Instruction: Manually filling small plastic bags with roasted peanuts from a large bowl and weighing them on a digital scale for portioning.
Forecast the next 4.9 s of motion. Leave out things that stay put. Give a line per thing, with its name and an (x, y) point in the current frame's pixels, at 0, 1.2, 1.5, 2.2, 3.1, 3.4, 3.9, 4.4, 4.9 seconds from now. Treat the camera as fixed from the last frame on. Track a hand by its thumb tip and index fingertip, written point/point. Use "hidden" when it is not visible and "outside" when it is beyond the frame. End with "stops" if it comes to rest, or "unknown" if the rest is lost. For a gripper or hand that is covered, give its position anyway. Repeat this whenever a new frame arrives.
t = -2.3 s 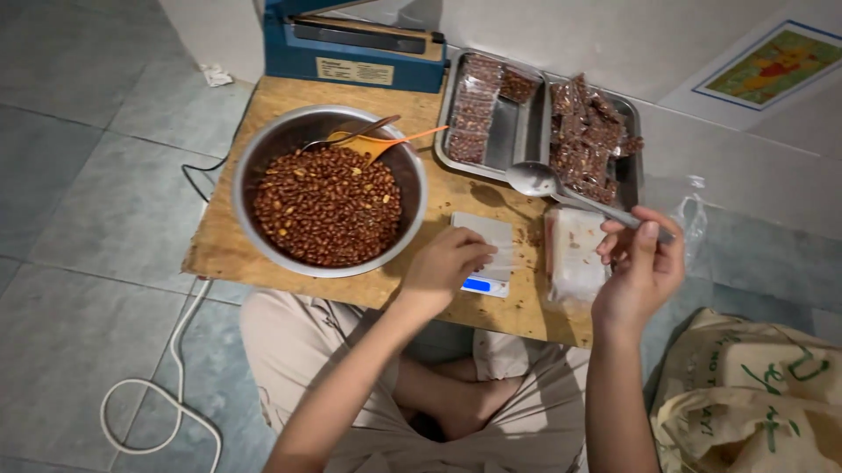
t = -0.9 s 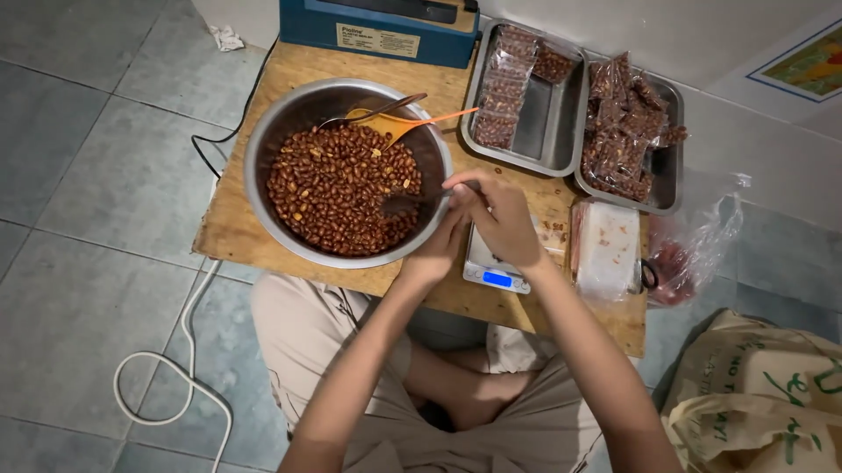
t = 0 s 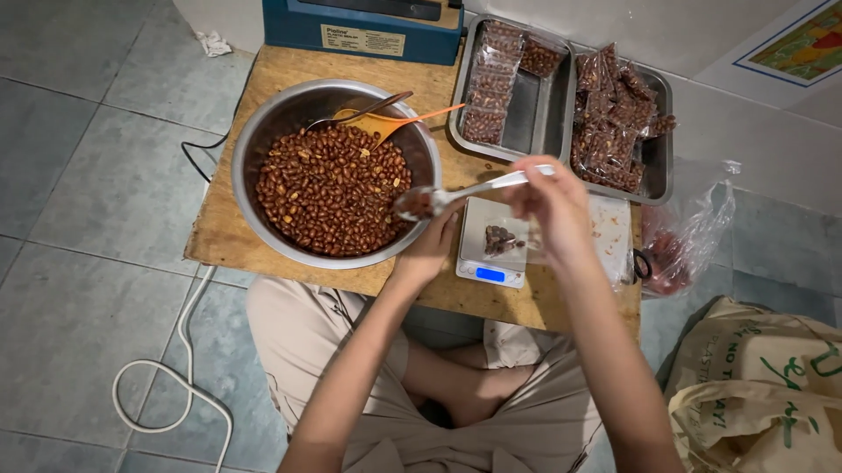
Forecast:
silver metal spoon: (468, 191) (592, 235) (607, 239) (579, 201) (386, 208) (456, 198) (627, 228) (592, 225) (602, 227)
left hand: (450, 219)/(464, 202) (452, 218)/(463, 206) (453, 219)/(464, 207) (450, 221)/(458, 206) (458, 220)/(452, 226) (456, 219)/(462, 213) (451, 222)/(461, 205) stops
right hand: (530, 166)/(516, 163) (650, 231)/(637, 227) (667, 237)/(654, 231) (643, 200)/(631, 195) (438, 182)/(423, 179) (518, 177)/(504, 174) (697, 228)/(687, 222) (648, 222)/(636, 217) (659, 225)/(646, 219)

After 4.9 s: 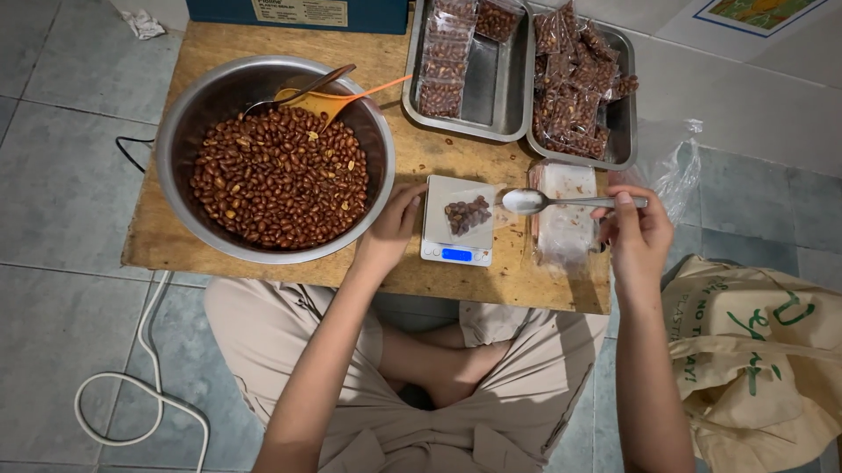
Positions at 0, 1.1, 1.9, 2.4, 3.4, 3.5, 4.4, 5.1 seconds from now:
silver metal spoon: (568, 201) (563, 181) (582, 203) (556, 203) (550, 212) (553, 210) (551, 212) (592, 215)
left hand: (415, 200)/(428, 188) (416, 201)/(426, 186) (422, 198)/(427, 197) stops
right hand: (625, 195)/(612, 190) (629, 181)/(619, 176) (669, 197)/(640, 196) (629, 191)/(606, 193) (623, 199)/(600, 199) (628, 200)/(605, 198) (625, 198)/(603, 198) (674, 206)/(653, 207)

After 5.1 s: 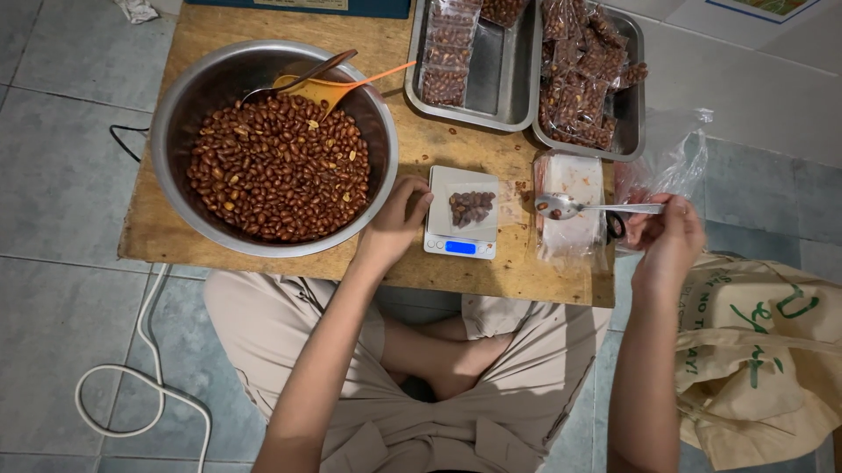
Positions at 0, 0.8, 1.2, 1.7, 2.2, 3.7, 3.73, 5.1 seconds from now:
silver metal spoon: (596, 206) (565, 191) (427, 162) (356, 180) (326, 184) stops
small clear plastic bag of peanuts: (475, 206) (475, 206) (475, 206) (475, 206) (475, 206) (478, 203) (477, 203) (461, 242)
left hand: (430, 199)/(427, 193) (427, 194)/(424, 193) (428, 194)/(424, 193) (420, 202)/(420, 201) (428, 195)/(424, 193) (430, 198)/(427, 194) (431, 197)/(428, 193) (459, 232)/(457, 220)
right hand: (680, 197)/(659, 198) (658, 175)/(632, 176) (513, 167)/(487, 159) (404, 189)/(391, 183) (439, 237)/(441, 210) (518, 203)/(515, 202) (519, 199)/(516, 199) (460, 235)/(463, 222)

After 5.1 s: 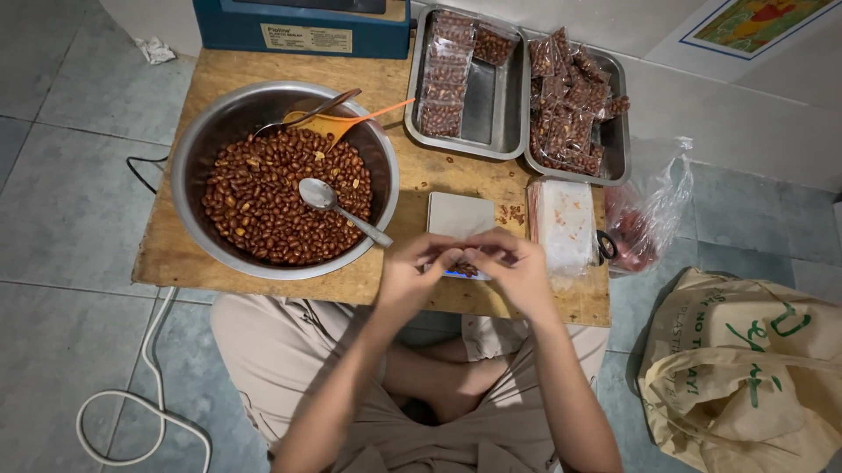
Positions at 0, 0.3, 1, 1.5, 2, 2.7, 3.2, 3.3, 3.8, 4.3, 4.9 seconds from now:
small clear plastic bag of peanuts: (463, 263) (451, 256) (320, 215) (332, 232) (335, 235) (478, 253) (466, 230) (464, 228) (461, 220) stops
left hand: (461, 253)/(459, 242) (444, 242)/(443, 241) (312, 216)/(323, 214) (323, 230)/(324, 221) (316, 228)/(323, 223) (465, 258)/(468, 248) (434, 240)/(457, 229) (424, 237)/(448, 219) (410, 221)/(428, 197) (407, 222)/(426, 198) (414, 217)/(426, 195)
right hand: (462, 256)/(465, 244) (448, 249)/(448, 237) (328, 210)/(331, 219) (313, 181)/(317, 190) (333, 176)/(333, 179) (491, 237)/(495, 226) (491, 257)/(482, 247) (492, 254)/(484, 245) (511, 244)/(505, 231) stops

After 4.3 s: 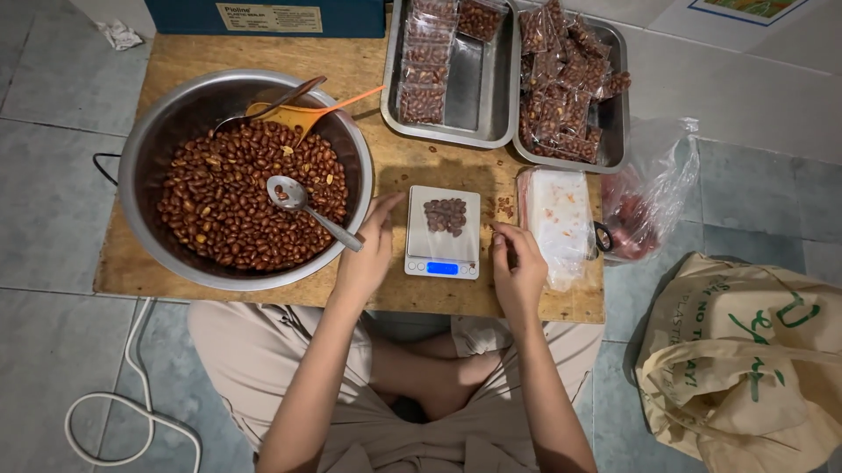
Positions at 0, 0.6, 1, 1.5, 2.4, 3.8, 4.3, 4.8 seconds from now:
small clear plastic bag of peanuts: (445, 219) (445, 219) (445, 219) (454, 211) (446, 196) (443, 192) (442, 191) (450, 195)
left hand: (385, 224)/(405, 196) (392, 218)/(405, 193) (422, 242)/(435, 228) (442, 204)/(445, 202) (457, 214)/(455, 184) (452, 207)/(447, 169) (457, 211)/(450, 166) (452, 196)/(449, 177)
right hand: (500, 238)/(494, 225) (499, 237)/(494, 224) (482, 251)/(475, 234) (465, 212)/(467, 199) (453, 203)/(463, 187) (455, 203)/(467, 178) (455, 201)/(465, 177) (461, 194)/(463, 181)

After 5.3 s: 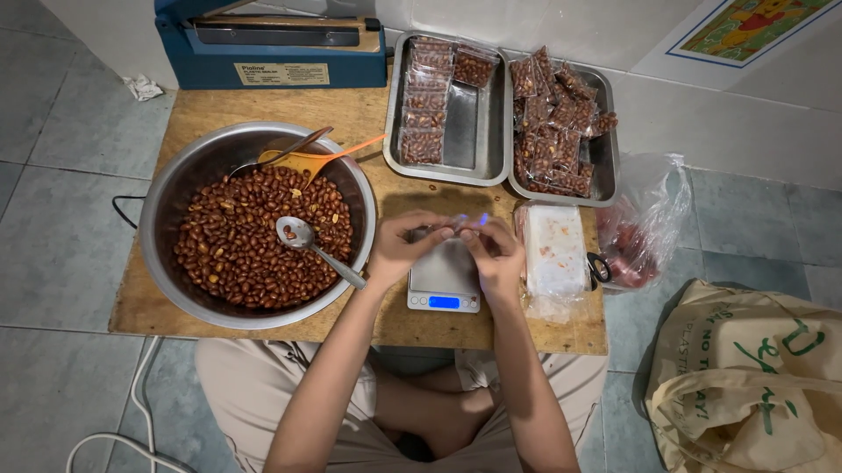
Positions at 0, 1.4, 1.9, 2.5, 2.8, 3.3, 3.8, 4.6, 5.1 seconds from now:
small clear plastic bag of peanuts: (462, 226) (464, 216) (464, 214) (459, 232) (461, 243) (458, 244) (457, 249) (455, 231) (463, 225)
left hand: (452, 234)/(448, 222) (452, 232)/(440, 232) (453, 234)/(441, 191) (455, 238)/(450, 220) (465, 252)/(461, 228) (462, 253)/(463, 222) (462, 247)/(461, 227) (456, 233)/(452, 212) (460, 242)/(453, 208)
right hand: (462, 231)/(464, 226) (474, 224)/(485, 232) (475, 226)/(485, 230) (475, 225)/(478, 217) (472, 227)/(473, 233) (473, 224)/(473, 233) (467, 228)/(467, 236) (450, 238)/(462, 227) (465, 229)/(474, 221)

